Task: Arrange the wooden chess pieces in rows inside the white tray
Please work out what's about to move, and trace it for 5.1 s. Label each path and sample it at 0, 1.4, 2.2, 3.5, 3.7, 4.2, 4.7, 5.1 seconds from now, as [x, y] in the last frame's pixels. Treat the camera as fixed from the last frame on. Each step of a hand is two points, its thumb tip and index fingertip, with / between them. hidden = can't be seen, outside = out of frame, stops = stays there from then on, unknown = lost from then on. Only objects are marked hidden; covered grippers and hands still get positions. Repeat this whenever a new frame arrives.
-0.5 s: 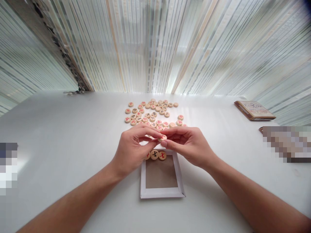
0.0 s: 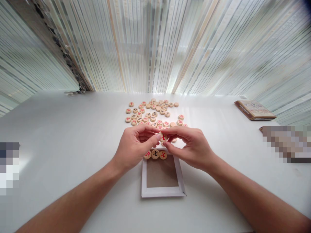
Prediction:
wooden chess piece with red character: [163, 138] [163, 153] stops
left hand: [164, 137]/[162, 134] [159, 135]/[161, 137] [159, 135]/[161, 136] [139, 121]/[142, 123] [139, 122]/[141, 123] [141, 124]/[143, 124] [138, 119]/[140, 122] [137, 115]/[141, 116]
right hand: [163, 143]/[159, 134] [166, 155]/[164, 154] [166, 155]/[165, 157] [191, 120]/[189, 124] [192, 119]/[190, 124] [192, 119]/[189, 122] [190, 119]/[188, 121] [185, 116]/[181, 118]

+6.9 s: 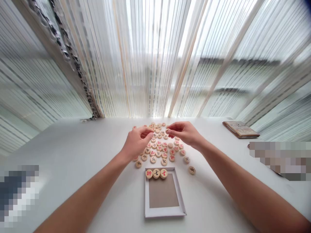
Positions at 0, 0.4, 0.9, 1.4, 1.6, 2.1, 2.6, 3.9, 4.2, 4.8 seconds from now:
wooden chess piece with black character: [168, 131] [159, 153] [163, 158] [164, 159] [164, 158] [164, 157] [165, 157] [167, 159] [169, 162] [169, 161]
left hand: [154, 133]/[155, 134] [163, 156]/[165, 154] [164, 161]/[167, 158] [165, 162]/[167, 160] [164, 160]/[167, 158] [165, 160]/[165, 154] [167, 163]/[168, 155] [166, 167]/[171, 158] [167, 170]/[173, 158] [168, 172]/[173, 162]
right hand: [165, 133]/[166, 132] [161, 157]/[158, 149] [166, 162]/[164, 156] [165, 162]/[164, 158] [166, 161]/[164, 156] [166, 158]/[162, 151] [164, 164]/[161, 154] [163, 173]/[163, 161] [165, 175]/[170, 164] [165, 172]/[169, 166]

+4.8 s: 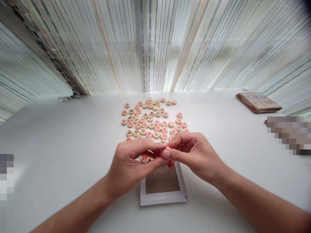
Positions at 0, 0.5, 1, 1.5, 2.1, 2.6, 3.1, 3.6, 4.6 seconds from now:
wooden chess piece with black character: [167, 151] [164, 149] [163, 144] [162, 144] [163, 143] [161, 142] [163, 145] [165, 148] [166, 149]
left hand: [167, 160]/[174, 149] [163, 155]/[166, 146] [160, 149]/[164, 144] [161, 150]/[160, 141] [162, 148]/[164, 140] [161, 145]/[162, 143] [164, 154]/[166, 138] [167, 161]/[176, 148] [169, 160]/[173, 145]
right hand: [162, 162]/[168, 154] [163, 152]/[160, 147] [164, 149]/[161, 139] [163, 151]/[161, 138] [164, 143]/[155, 141] [162, 147]/[157, 142] [161, 150]/[162, 151] [159, 155]/[168, 158] [161, 160]/[167, 158]

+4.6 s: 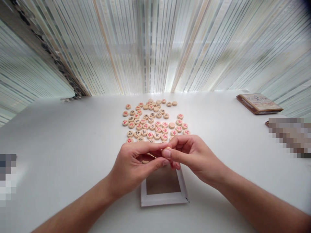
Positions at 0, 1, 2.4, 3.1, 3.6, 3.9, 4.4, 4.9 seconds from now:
wooden chess piece with black character: [167, 150] [162, 146] [174, 158] [174, 161] [172, 158] stops
left hand: [170, 161]/[174, 146] [161, 149]/[162, 142] [149, 142]/[156, 141] [150, 142]/[155, 142] [149, 142]/[156, 142] [149, 142]/[155, 141] [135, 127]/[139, 126] [124, 120]/[127, 119]
right hand: [161, 161]/[168, 159] [162, 152]/[159, 145] [177, 162]/[170, 159] [178, 163]/[176, 164] [177, 160]/[176, 164] [178, 161]/[176, 163] [189, 118]/[191, 126] [189, 116]/[190, 123]

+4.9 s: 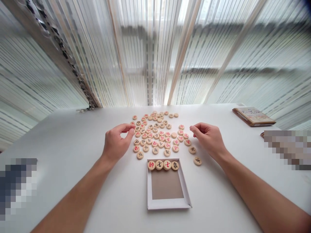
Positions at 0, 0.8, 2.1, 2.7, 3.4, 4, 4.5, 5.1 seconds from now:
wooden chess piece with black character: [156, 126] [156, 126] [156, 126] [163, 145] [164, 149] [163, 149] [163, 148] [164, 146]
left hand: [133, 129]/[135, 128] [138, 133]/[140, 132] [141, 136]/[145, 135] [158, 146]/[160, 145] [164, 150]/[166, 149] [166, 153]/[168, 149] [166, 149]/[167, 145] [167, 150]/[166, 141]
right hand: [190, 127]/[191, 133] [188, 128]/[189, 135] [157, 126]/[155, 126] [162, 153]/[164, 143] [163, 157]/[163, 147] [165, 153]/[167, 149] [167, 150]/[164, 144] [167, 149]/[163, 140]

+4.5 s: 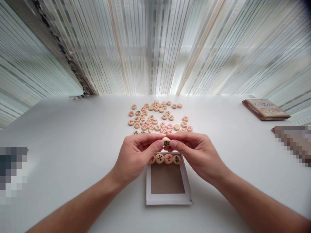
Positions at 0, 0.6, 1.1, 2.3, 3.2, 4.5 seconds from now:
wooden chess piece with black character: [166, 142] [168, 140] [170, 142] [174, 146] stops
left hand: [168, 143]/[170, 138] [170, 144]/[168, 134] [173, 152]/[171, 137] [170, 152]/[173, 140] [174, 156]/[179, 144] [173, 154]/[174, 141]
right hand: [170, 143]/[166, 136] [170, 143]/[166, 132] [165, 157]/[167, 140] [166, 161]/[172, 145] [169, 151]/[174, 149] [168, 156]/[170, 146]

